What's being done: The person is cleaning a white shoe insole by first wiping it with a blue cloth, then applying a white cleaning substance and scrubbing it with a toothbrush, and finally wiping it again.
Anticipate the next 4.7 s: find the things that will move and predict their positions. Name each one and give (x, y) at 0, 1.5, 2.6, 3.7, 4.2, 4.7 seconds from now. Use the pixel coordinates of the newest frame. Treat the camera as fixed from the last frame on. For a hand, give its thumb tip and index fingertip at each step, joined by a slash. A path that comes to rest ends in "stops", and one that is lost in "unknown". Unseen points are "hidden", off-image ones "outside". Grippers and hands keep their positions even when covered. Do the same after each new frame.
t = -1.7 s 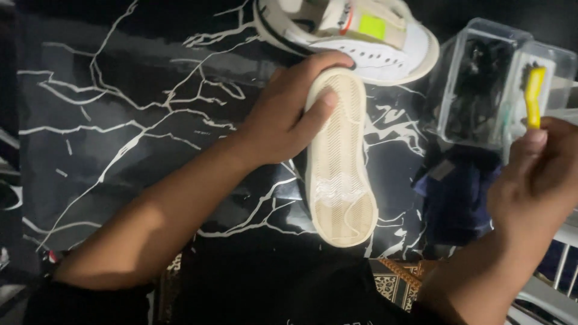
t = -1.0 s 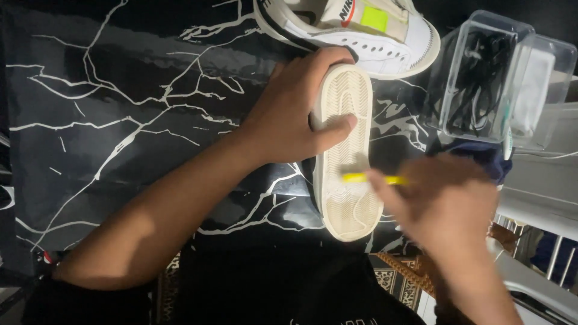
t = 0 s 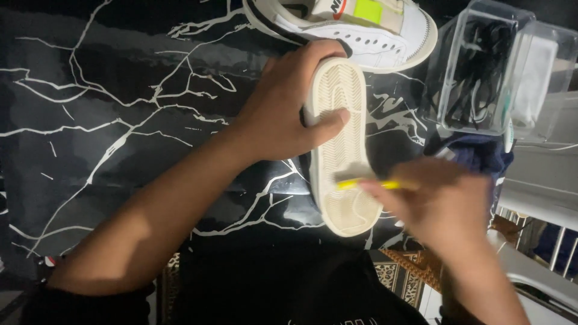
yellow toothbrush: (381, 184) (388, 198) (407, 183) (390, 176) (402, 178) (373, 179)
right hand: (363, 187)/(401, 201) (369, 200)/(417, 220) (390, 191)/(449, 216) (372, 181)/(430, 209) (384, 183)/(449, 211) (354, 186)/(407, 209)

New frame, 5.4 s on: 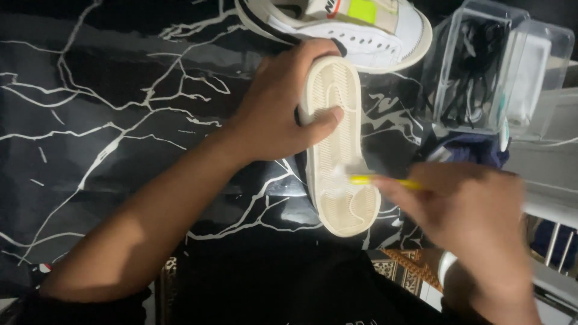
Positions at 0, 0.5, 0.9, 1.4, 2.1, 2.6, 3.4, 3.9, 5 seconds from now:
yellow toothbrush: (393, 182) (372, 196) (386, 198) (394, 193) (364, 206) (374, 185) (386, 182) (374, 198) (363, 183)
right hand: (374, 190)/(428, 216) (355, 204)/(366, 191) (374, 209)/(420, 231) (395, 205)/(405, 212) (362, 217)/(365, 219) (371, 195)/(382, 204) (386, 191)/(393, 193) (367, 206)/(396, 224) (352, 193)/(361, 180)

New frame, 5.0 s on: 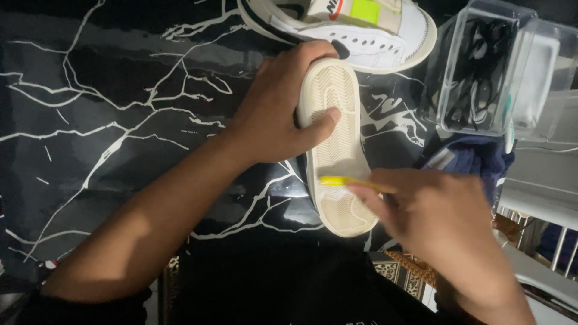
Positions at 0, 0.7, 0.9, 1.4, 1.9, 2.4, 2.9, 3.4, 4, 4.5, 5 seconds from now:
yellow toothbrush: (363, 184) (398, 181) (372, 186) (394, 184) (412, 193) (411, 184) (404, 169) (405, 175) (433, 195) (549, 108) (549, 126)
dark blue cloth: (470, 159) (470, 159) (470, 159) (470, 159) (470, 159) (470, 159) (470, 159) (470, 159) (470, 159) (470, 159) (477, 173)
right hand: (352, 194)/(361, 181) (403, 188)/(424, 207) (357, 193)/(371, 188) (387, 195)/(394, 189) (401, 204)/(445, 231) (398, 197)/(406, 195) (384, 176)/(399, 180) (386, 184)/(396, 184) (431, 211)/(427, 214) (541, 118)/(553, 107) (428, 194)/(493, 159)

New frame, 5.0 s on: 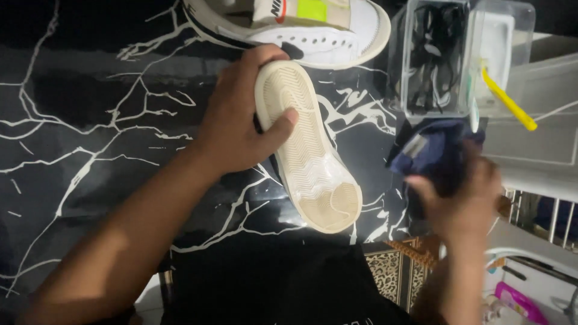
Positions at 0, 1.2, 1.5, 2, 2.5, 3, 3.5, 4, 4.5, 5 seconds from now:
white sneaker with cream tread sole: (304, 148) (303, 146) (304, 148) (298, 146) (299, 149) (301, 145) (298, 140) (292, 118) (299, 147) (298, 138)
dark blue cloth: (436, 158) (343, 207) (335, 210) (326, 177) (328, 166) (350, 192) (294, 184) (281, 171) (319, 215) (304, 184)
right hand: (408, 181)/(465, 140) (366, 219)/(368, 182) (367, 214)/(367, 170) (338, 179)/(350, 163) (342, 167)/(346, 139) (350, 195)/(363, 179) (321, 178)/(305, 167) (301, 153)/(303, 146) (340, 232)/(336, 195) (267, 244)/(291, 183)

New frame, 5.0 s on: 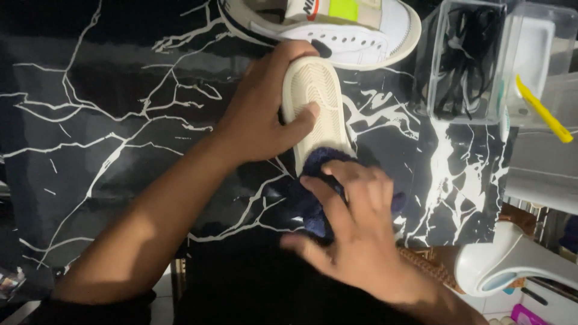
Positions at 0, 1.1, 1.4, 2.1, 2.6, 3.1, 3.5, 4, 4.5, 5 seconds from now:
white sneaker with cream tread sole: (321, 135) (317, 127) (323, 142) (323, 141) (327, 145) (322, 144) (321, 139) (324, 145) (323, 144) (325, 149)
dark blue cloth: (325, 181) (331, 174) (364, 173) (362, 161) (412, 167) (360, 164) (357, 173) (385, 198) (407, 192) (437, 168)
right hand: (282, 239)/(310, 179) (317, 190)/(343, 146) (360, 180)/(376, 146) (343, 175)/(360, 137) (407, 165)/(430, 139) (343, 187)/(361, 137) (348, 197)/(341, 155) (402, 231)/(365, 191) (392, 216)/(388, 181) (422, 206)/(467, 163)

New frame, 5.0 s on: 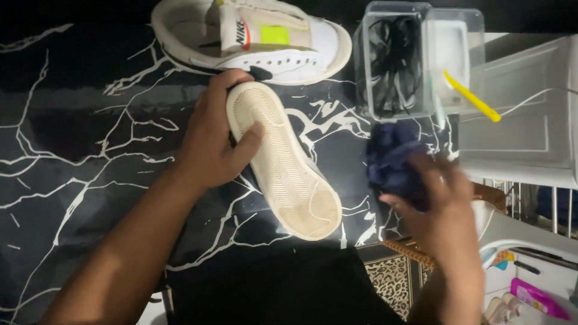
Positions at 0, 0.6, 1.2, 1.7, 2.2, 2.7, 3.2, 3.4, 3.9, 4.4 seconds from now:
dark blue cloth: (397, 162) (416, 146) stops
white and teal toothbrush: (438, 103) (438, 103) (458, 106) (477, 99) (476, 128) (430, 109) (437, 112) (438, 114) (436, 111) (451, 109)
left hand: (258, 126)/(248, 82) (258, 127)/(247, 79) (258, 130)/(249, 79) (266, 138)/(249, 81) (264, 134)/(249, 81) (264, 134)/(249, 83) (271, 136)/(258, 83) (266, 125)/(262, 81) (286, 161)/(259, 89) (272, 127)/(264, 66)
right hand: (386, 200)/(416, 155) (439, 176)/(443, 133) (474, 124)/(466, 96) (495, 126)/(483, 128) (490, 158)/(479, 156) (448, 123)/(449, 116) (453, 130)/(455, 125) (461, 122)/(458, 125) (457, 125)/(455, 123) (473, 125)/(461, 129)

